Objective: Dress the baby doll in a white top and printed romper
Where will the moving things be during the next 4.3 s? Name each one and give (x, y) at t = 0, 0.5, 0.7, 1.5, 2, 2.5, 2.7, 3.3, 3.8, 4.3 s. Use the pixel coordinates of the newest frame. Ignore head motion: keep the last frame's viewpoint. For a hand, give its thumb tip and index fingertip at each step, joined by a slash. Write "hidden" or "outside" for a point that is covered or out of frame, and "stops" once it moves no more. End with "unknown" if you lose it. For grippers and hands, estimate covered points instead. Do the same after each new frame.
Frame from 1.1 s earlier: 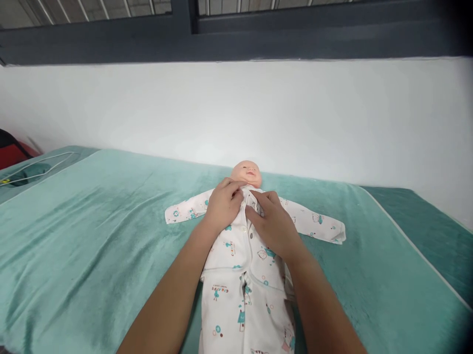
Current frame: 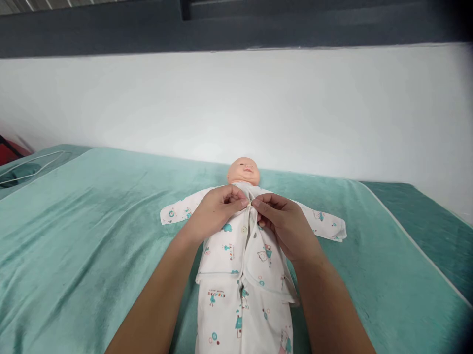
left hand: (251, 199)/(246, 206) (249, 201)/(246, 204) (250, 202)/(250, 196) (250, 204)/(251, 201) (247, 206)/(249, 201) (244, 210)/(250, 204) (243, 210)/(248, 205) (247, 208)/(239, 213) (242, 237)/(239, 236) (249, 228)/(243, 227)
right hand: (255, 197)/(254, 207) (254, 199)/(252, 207) (252, 202)/(251, 206) (250, 211)/(253, 207) (249, 209)/(251, 205) (251, 208)/(251, 203) (251, 209)/(251, 203) (251, 208)/(256, 213) (251, 244)/(265, 252) (251, 221)/(259, 235)

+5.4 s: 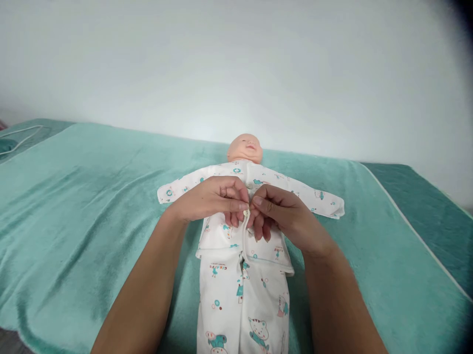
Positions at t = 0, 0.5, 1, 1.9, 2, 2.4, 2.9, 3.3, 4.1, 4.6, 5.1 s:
white printed baby top: (247, 210) (246, 211) (245, 210) (245, 211) (245, 211) (245, 211) (245, 209) (245, 209) (244, 208) (244, 204) (243, 201)
left hand: (251, 207)/(246, 204) (255, 211)/(242, 206) (248, 215)/(243, 203) (246, 215)/(239, 208) (245, 216)/(238, 209) (245, 218)/(237, 210) (242, 204)/(238, 201) (230, 169)/(231, 167) (245, 176)/(256, 166) (207, 180)/(211, 169) (165, 199)/(163, 186)
right hand: (253, 195)/(258, 210) (252, 195)/(258, 210) (253, 196)/(257, 210) (252, 199)/(255, 212) (247, 207)/(253, 212) (246, 209)/(251, 211) (265, 193)/(269, 195) (270, 181)/(268, 180) (254, 180)/(248, 167) (278, 184)/(278, 173) (324, 219)/(329, 204)

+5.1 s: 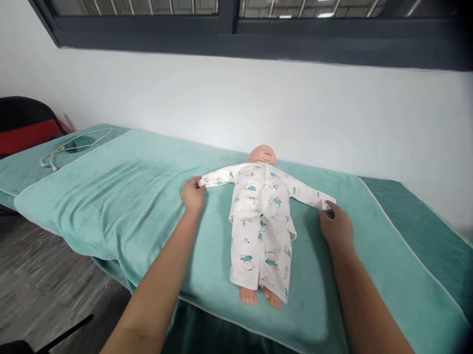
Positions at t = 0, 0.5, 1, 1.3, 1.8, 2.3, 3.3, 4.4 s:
left hand: (202, 186)/(201, 177) (194, 183)/(200, 174) (199, 202)/(203, 193) (220, 238)/(228, 232) (230, 280)/(232, 281) (220, 287)/(221, 289) (219, 288)/(219, 288) (249, 186)/(245, 177)
right hand: (322, 211)/(327, 202) (324, 211)/(334, 205) (295, 232)/(296, 218) (290, 259)/(289, 247) (260, 293)/(257, 293) (291, 315)/(288, 292) (281, 317)/(278, 316) (292, 202)/(285, 192)

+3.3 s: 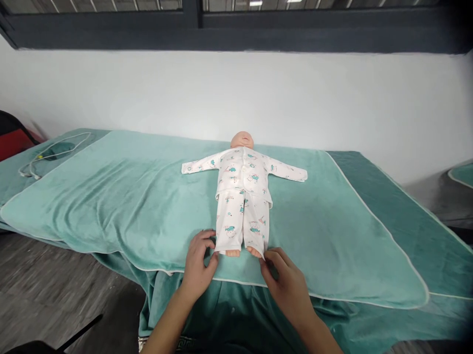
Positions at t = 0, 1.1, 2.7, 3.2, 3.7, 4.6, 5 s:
white printed baby pants: (242, 220) (246, 212) stops
crumpled cream garment bundle: hidden hidden outside (133, 301) (213, 213) (318, 208) (325, 210)
left hand: (214, 252)/(214, 251) (231, 166)/(228, 161) outside unknown
right hand: (263, 260)/(261, 261) (267, 175)/(262, 168) unknown

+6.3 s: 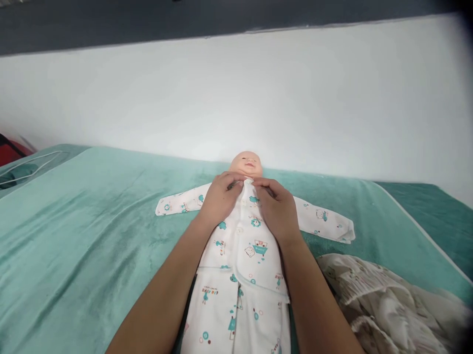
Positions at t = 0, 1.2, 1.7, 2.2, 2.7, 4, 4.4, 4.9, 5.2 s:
left hand: (241, 182)/(251, 181) (236, 183)/(255, 180) (235, 188)/(244, 189) (233, 204)/(239, 206) (233, 202)/(240, 202) (230, 204)/(248, 203) (231, 204)/(242, 205) (231, 206)/(240, 208) (230, 206)/(243, 209)
right hand: (260, 188)/(252, 184) (255, 188)/(254, 179) (256, 189)/(254, 179) (254, 220)/(248, 208) (252, 219)/(241, 206) (253, 219)/(251, 194) (250, 218)/(245, 205) (248, 207)/(250, 207) (249, 207)/(251, 207)

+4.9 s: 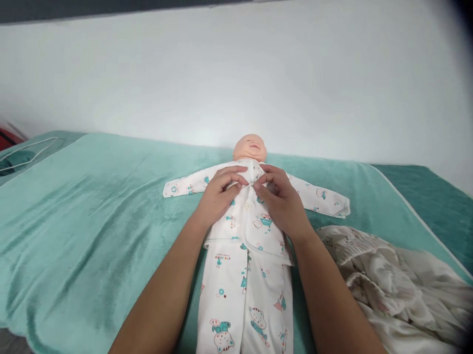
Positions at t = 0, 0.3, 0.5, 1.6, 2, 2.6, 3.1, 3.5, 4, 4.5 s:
left hand: (240, 184)/(249, 186) (239, 184)/(252, 187) (241, 185)/(251, 187) (246, 208)/(244, 209) (246, 203)/(249, 207) (249, 210)/(251, 206) (251, 206)/(252, 207) (241, 182)/(238, 186) (245, 183)/(251, 177) (243, 183)/(245, 171)
right hand: (257, 185)/(258, 185) (258, 185)/(259, 185) (263, 182)/(263, 183) (254, 198)/(250, 212) (254, 200)/(250, 211) (252, 199)/(248, 195) (254, 195)/(255, 197) (256, 195)/(267, 199) (269, 188)/(263, 183) (265, 189)/(260, 175)

